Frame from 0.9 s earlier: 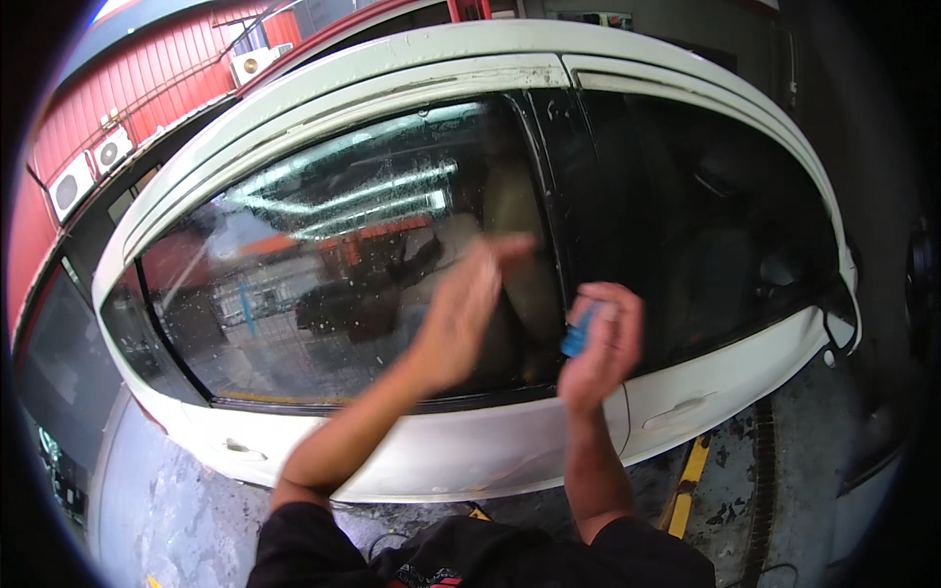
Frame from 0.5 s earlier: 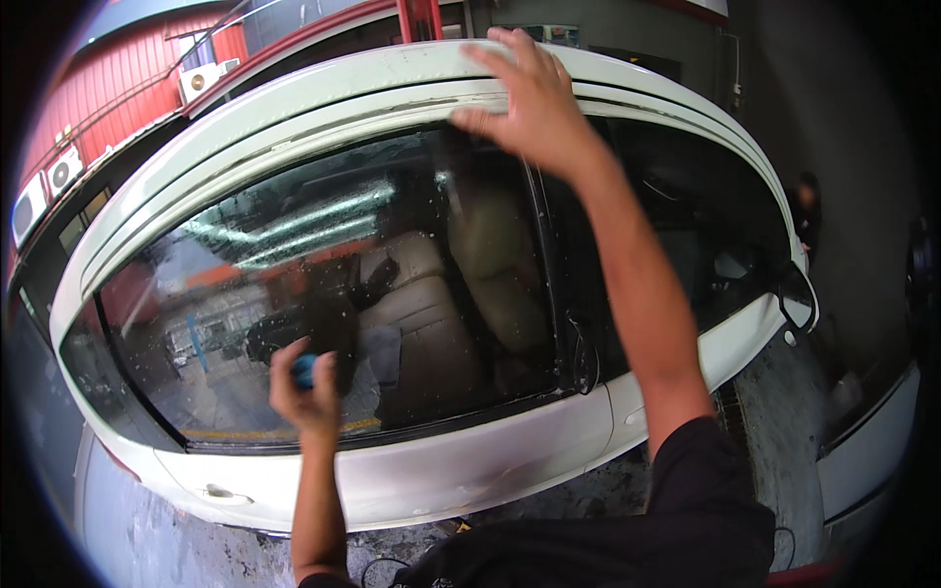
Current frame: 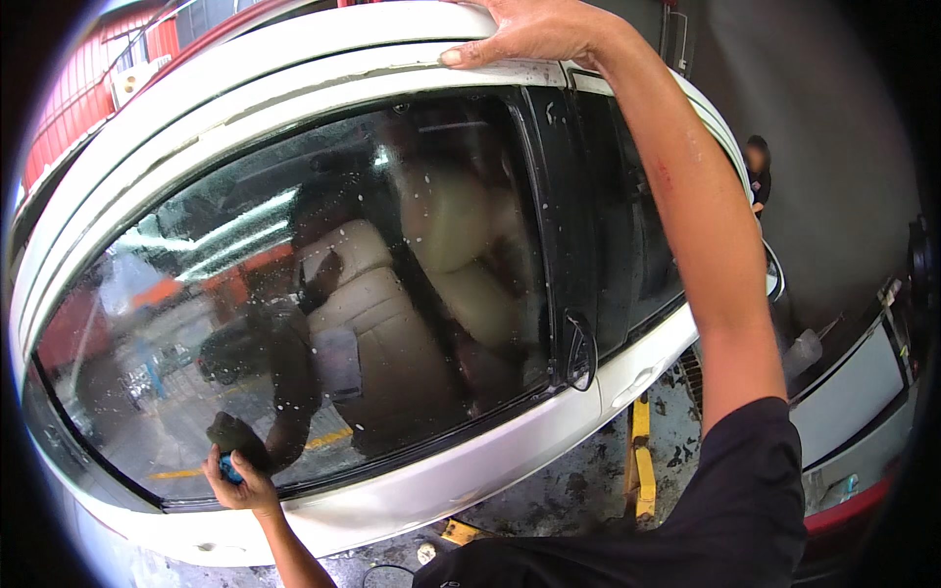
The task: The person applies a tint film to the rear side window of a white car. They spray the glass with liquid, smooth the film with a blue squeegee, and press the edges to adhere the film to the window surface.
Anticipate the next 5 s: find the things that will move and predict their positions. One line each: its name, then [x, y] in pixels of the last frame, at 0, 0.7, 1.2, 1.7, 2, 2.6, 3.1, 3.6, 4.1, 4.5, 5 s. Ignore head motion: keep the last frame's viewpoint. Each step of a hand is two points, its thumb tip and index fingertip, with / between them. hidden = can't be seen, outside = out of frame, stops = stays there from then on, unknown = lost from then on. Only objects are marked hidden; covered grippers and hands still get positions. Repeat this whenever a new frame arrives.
right hand: [456, 70]/outside [448, 71]/outside [428, 63]/outside [448, 72]/outside [448, 66]/outside [429, 63]/outside [425, 63]/outside [435, 71]/outside [439, 65]/outside [428, 70]/outside [424, 68]/outside

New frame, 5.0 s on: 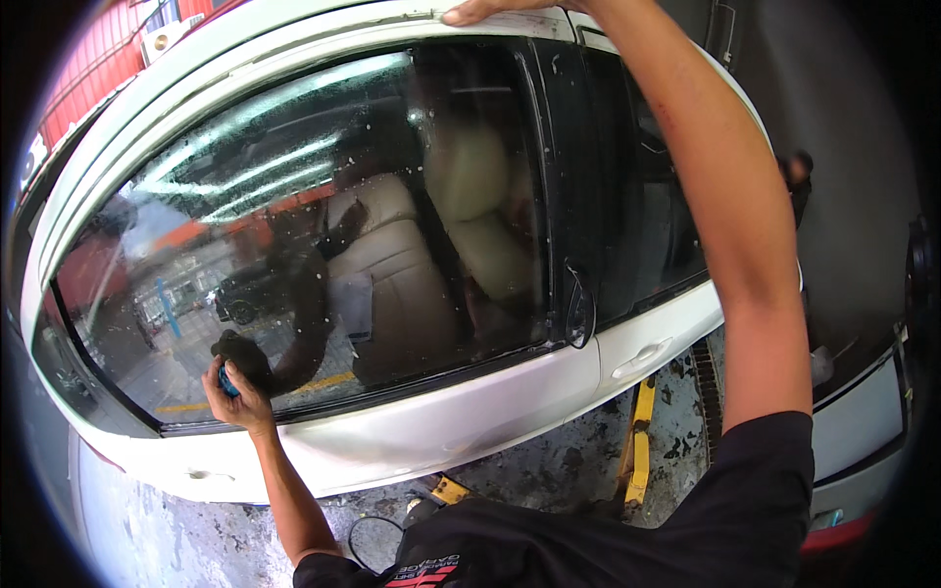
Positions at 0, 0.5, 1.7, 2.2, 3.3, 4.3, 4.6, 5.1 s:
small blue squeegee: [228, 381] [233, 375] [252, 382] [257, 387] [267, 390] [272, 399] [278, 402] [121, 284]
left hand: [225, 363]/[218, 359] [230, 356]/[224, 351] [255, 363]/[241, 355] [263, 368]/[249, 359] [275, 373]/[260, 365] [284, 383]/[268, 374] [288, 388]/[272, 377] [130, 255]/[121, 258]
right hand: [444, 25]/outside [435, 24]/outside [461, 20]/[476, 17] [479, 14]/[494, 20] [465, 19]/[484, 19] [474, 13]/[499, 15] outside/[475, 7] [496, 341]/[475, 345]

